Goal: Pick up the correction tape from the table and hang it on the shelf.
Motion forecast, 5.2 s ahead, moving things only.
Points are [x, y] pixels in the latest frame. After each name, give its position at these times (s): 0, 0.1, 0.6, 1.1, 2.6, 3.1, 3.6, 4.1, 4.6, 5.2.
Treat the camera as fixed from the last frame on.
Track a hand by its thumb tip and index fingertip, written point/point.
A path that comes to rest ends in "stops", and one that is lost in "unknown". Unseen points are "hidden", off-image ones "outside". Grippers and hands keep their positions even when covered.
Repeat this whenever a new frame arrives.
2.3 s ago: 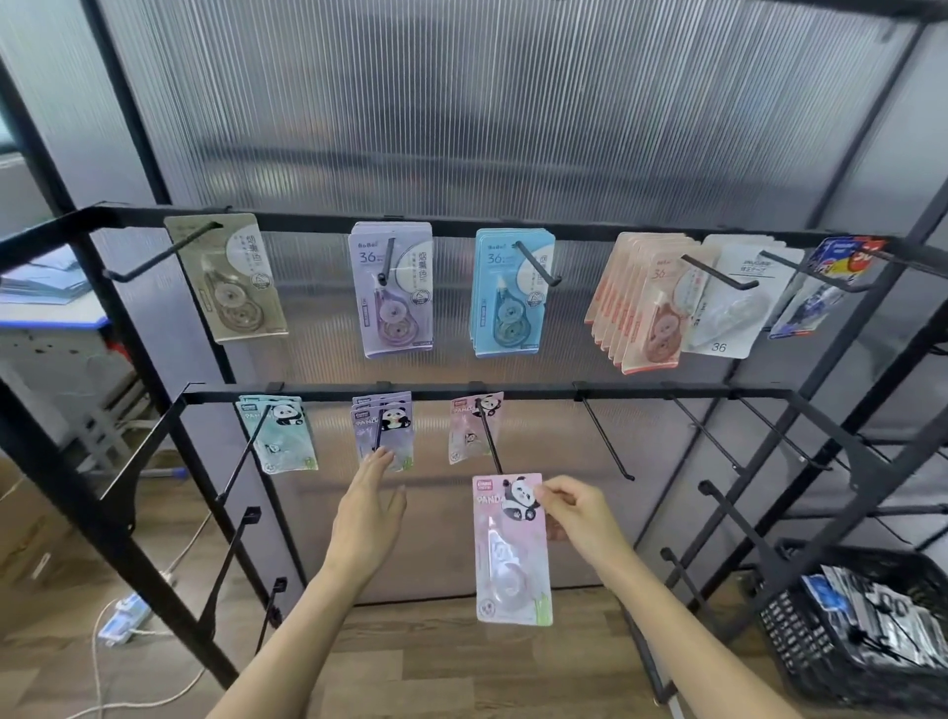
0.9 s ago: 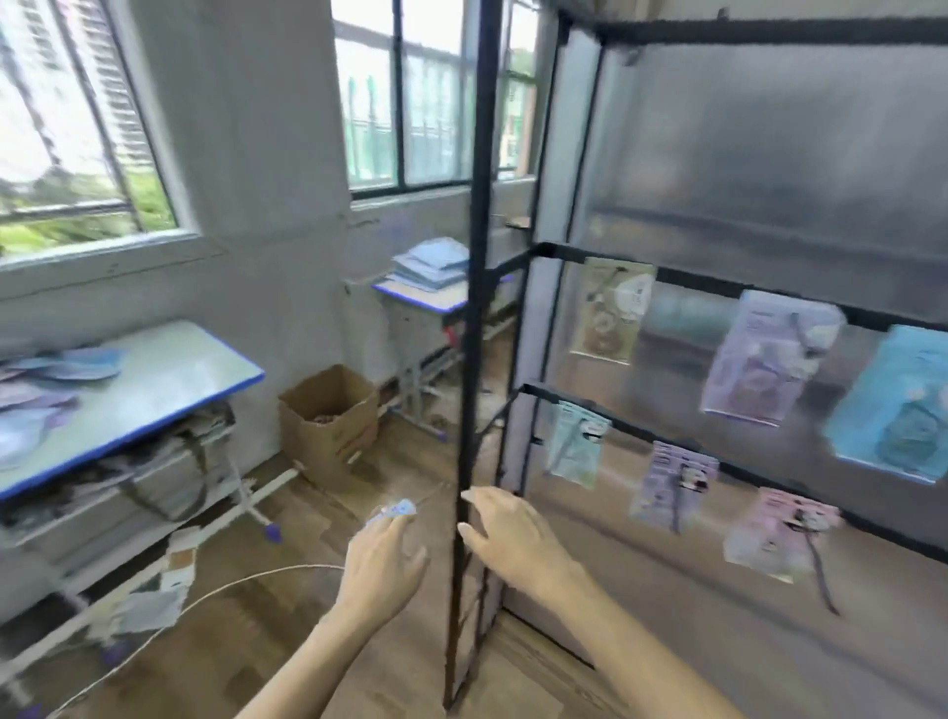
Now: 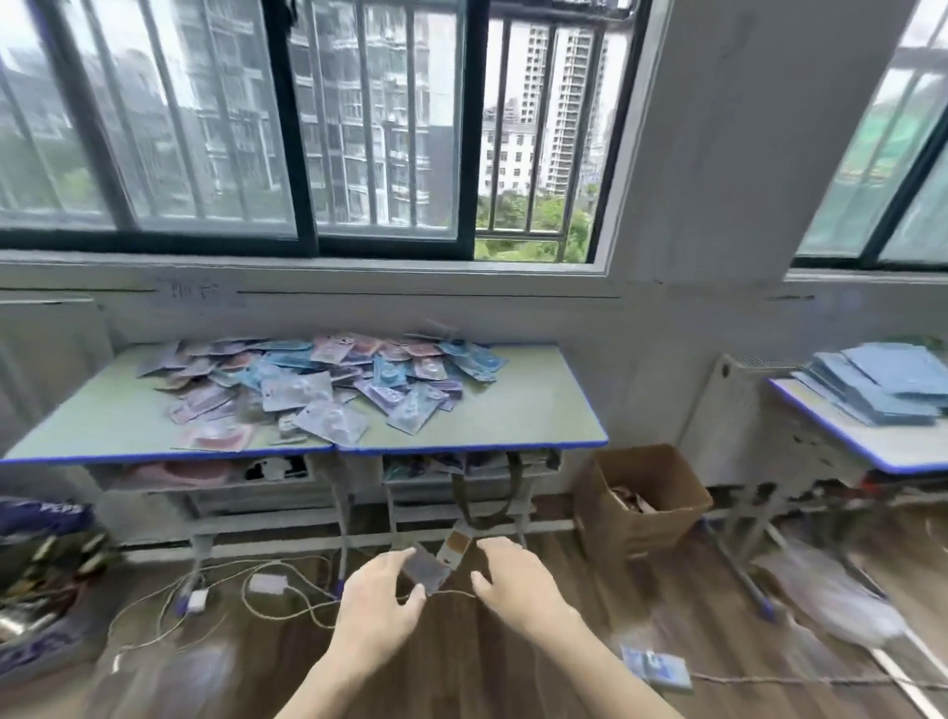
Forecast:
white correction tape pack: [332, 422] [332, 422] [332, 422] [332, 422] [318, 325] [278, 325] [283, 330] [281, 317] [258, 326] [316, 317]
pink panda correction tape pack: [332, 350] [332, 350] [332, 350] [332, 350] [332, 350] [337, 354] [343, 341] [300, 314] [282, 325] [335, 315]
peach correction tape pack: hidden hidden hidden hidden hidden [346, 302] [346, 302] [346, 302] [350, 336] [391, 319]
left hand: [419, 591]/[411, 559] [430, 567]/[419, 538] [388, 496]/[374, 474] [303, 416]/[296, 405] [314, 311]/[313, 317] [274, 318]/[274, 314] [278, 318]/[277, 318] [297, 313]/[291, 312] [280, 322]/[272, 324] [332, 314]/[329, 315]
right hand: [474, 568]/[480, 547] [481, 538]/[484, 522] [429, 473]/[428, 461] [347, 412]/[349, 404] [321, 317]/[319, 320] [332, 348]/[349, 358] [357, 348]/[354, 338] [312, 316]/[314, 314] [359, 340]/[371, 336] [385, 331]/[400, 329]

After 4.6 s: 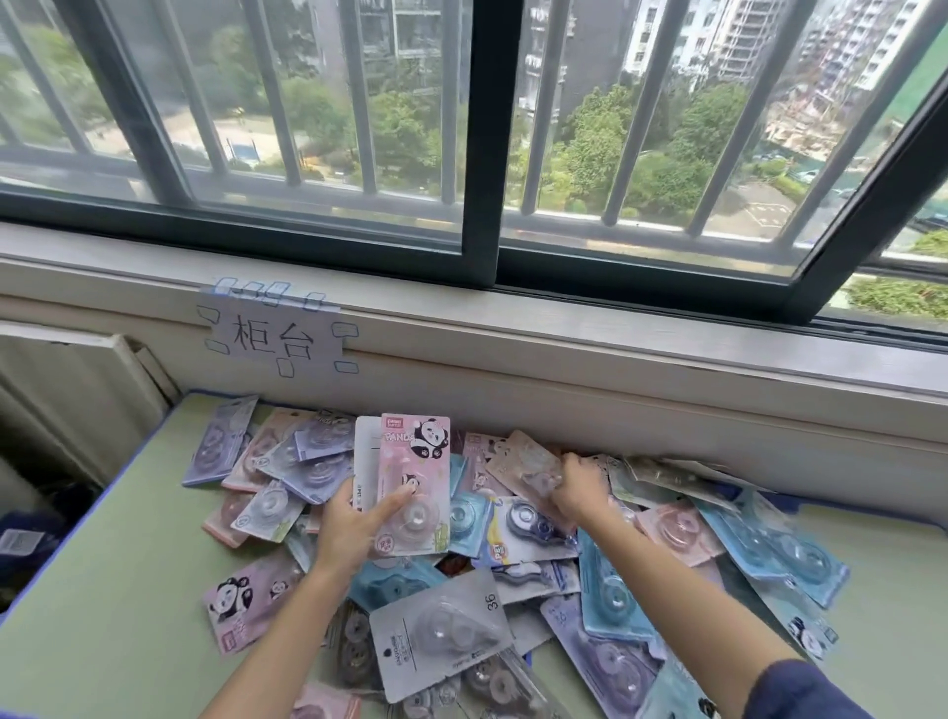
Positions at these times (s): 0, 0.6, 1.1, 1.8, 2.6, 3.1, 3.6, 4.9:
white correction tape pack: [367, 467] [487, 489] outside hidden hidden hidden hidden hidden
pink panda correction tape pack: [413, 483] [539, 525] outside hidden hidden hidden hidden hidden
peach correction tape pack: [533, 477] [652, 514] outside hidden hidden hidden hidden hidden
left hand: [412, 492]/[395, 477] [537, 533]/[522, 512] outside unknown
right hand: [549, 483]/[568, 468] [631, 536]/[658, 522] outside unknown

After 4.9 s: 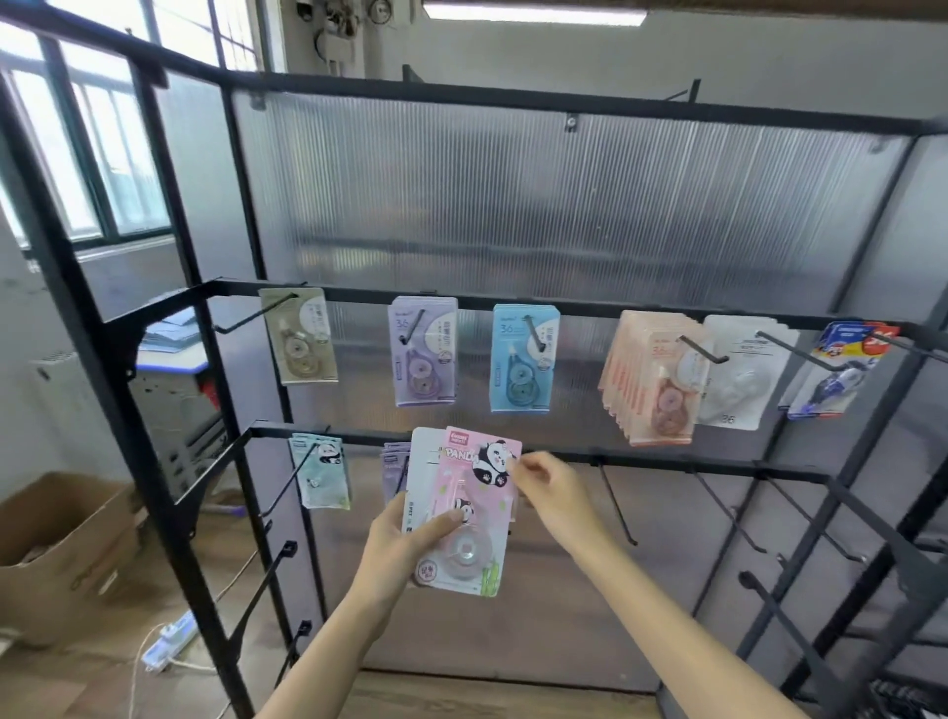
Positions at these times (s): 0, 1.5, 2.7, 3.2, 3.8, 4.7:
white correction tape pack: [424, 485] [370, 519] [468, 532] [659, 504] [859, 447] [844, 441]
pink panda correction tape pack: [470, 511] [507, 569] hidden [495, 485] stops
left hand: [466, 520]/[452, 499] [367, 510]/[382, 504] [459, 526]/[466, 519] [651, 494]/[652, 483] [749, 375]/[730, 338] [734, 384]/[731, 348]
right hand: [506, 464]/[506, 473] [525, 531]/[529, 542] [559, 487]/[550, 491] [729, 451]/[702, 458] [912, 393]/[897, 394] [878, 387]/[876, 396]

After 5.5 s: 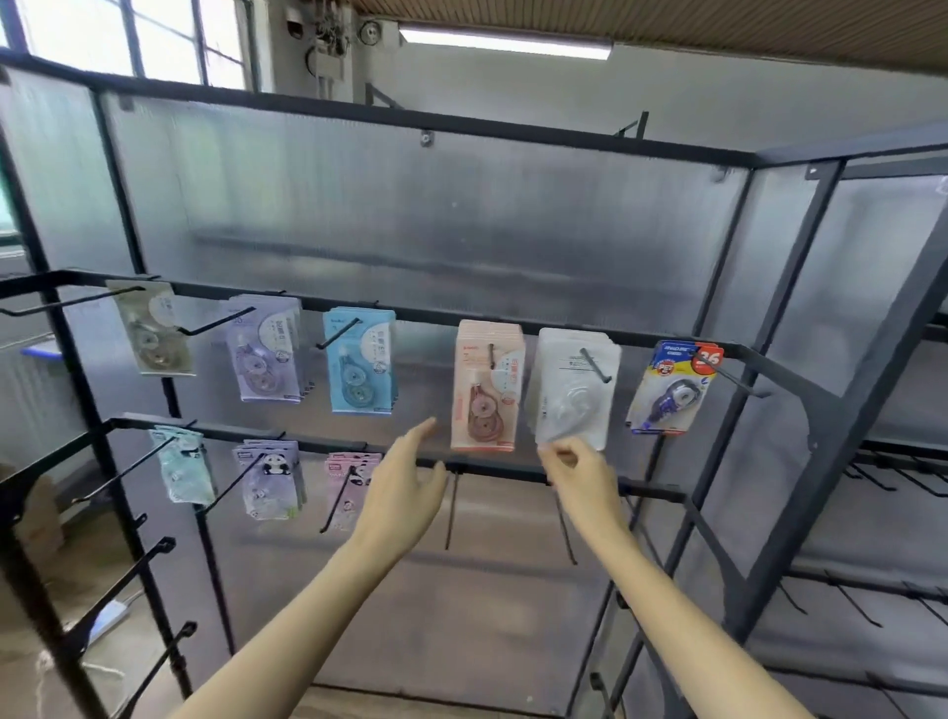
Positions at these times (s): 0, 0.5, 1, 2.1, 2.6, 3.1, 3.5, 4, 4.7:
left hand: [439, 464]/[433, 417] outside outside outside unknown
right hand: [540, 446]/[539, 454] [31, 590]/[38, 550] outside outside unknown

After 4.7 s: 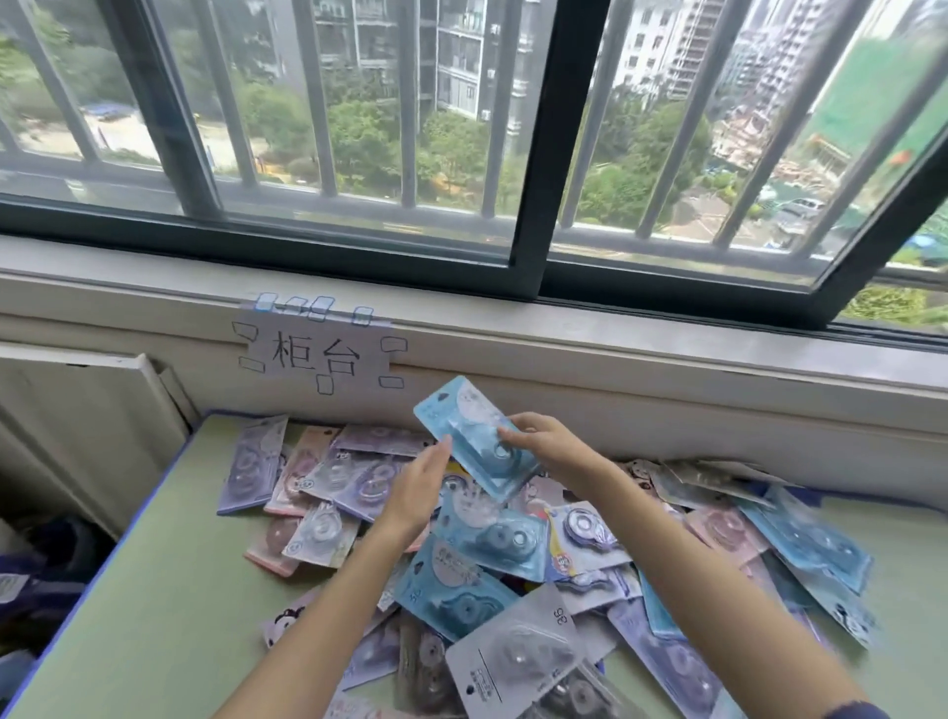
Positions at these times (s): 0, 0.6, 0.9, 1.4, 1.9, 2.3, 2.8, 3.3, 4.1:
light blue correction tape pack: [476, 437] [360, 482] [330, 497] [298, 486] [270, 489] [362, 478] [744, 632] outside hidden
light blue correction tape pack: [496, 537] [499, 542] [495, 501] [351, 489] [320, 511] [404, 517] [788, 708] outside hidden
blue, red and yellow correction tape pack: hidden [433, 481] [433, 481] [433, 481] [445, 485] [502, 489] outside hidden hidden
left hand: [455, 432]/[460, 440] [352, 472]/[355, 462] [324, 485]/[327, 474] [343, 487]/[329, 463] [312, 506]/[304, 487] [397, 510]/[391, 490] [805, 716]/[764, 648] outside unknown
right hand: [495, 431]/[494, 435] [481, 549]/[481, 507] [481, 503]/[500, 468] [367, 470]/[365, 466] [448, 488]/[481, 505] [509, 495]/[515, 500] outside unknown

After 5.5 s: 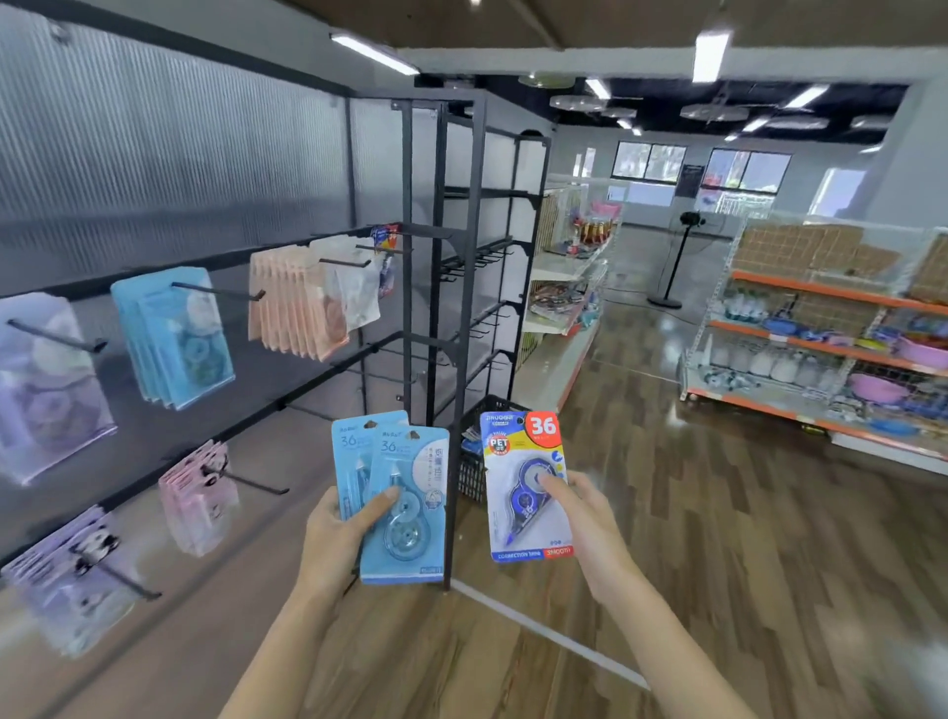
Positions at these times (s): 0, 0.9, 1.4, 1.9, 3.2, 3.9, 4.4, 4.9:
light blue correction tape pack: [353, 477] [386, 343] [399, 337] [380, 359] [239, 521] [230, 484] [275, 394] [302, 362]
light blue correction tape pack: [404, 504] [427, 351] [440, 339] [425, 353] [317, 376] [205, 340] [279, 272] [279, 272]
blue, red and yellow correction tape pack: [526, 486] [474, 263] [475, 263] [417, 260] [430, 246] stops
left hand: [397, 497]/[387, 484] [420, 350]/[401, 351] [434, 339]/[408, 345] [417, 357]/[389, 363] [227, 514]/[224, 510] [222, 475]/[213, 474] [274, 389]/[253, 382] [121, 330]/[81, 302]
right hand: [538, 479]/[540, 483] [475, 261]/[473, 266] [467, 268]/[461, 272] [407, 263]/[404, 275] [312, 316]/[304, 323] [211, 294]/[216, 306] [296, 327]/[271, 353] [304, 304]/[294, 313]

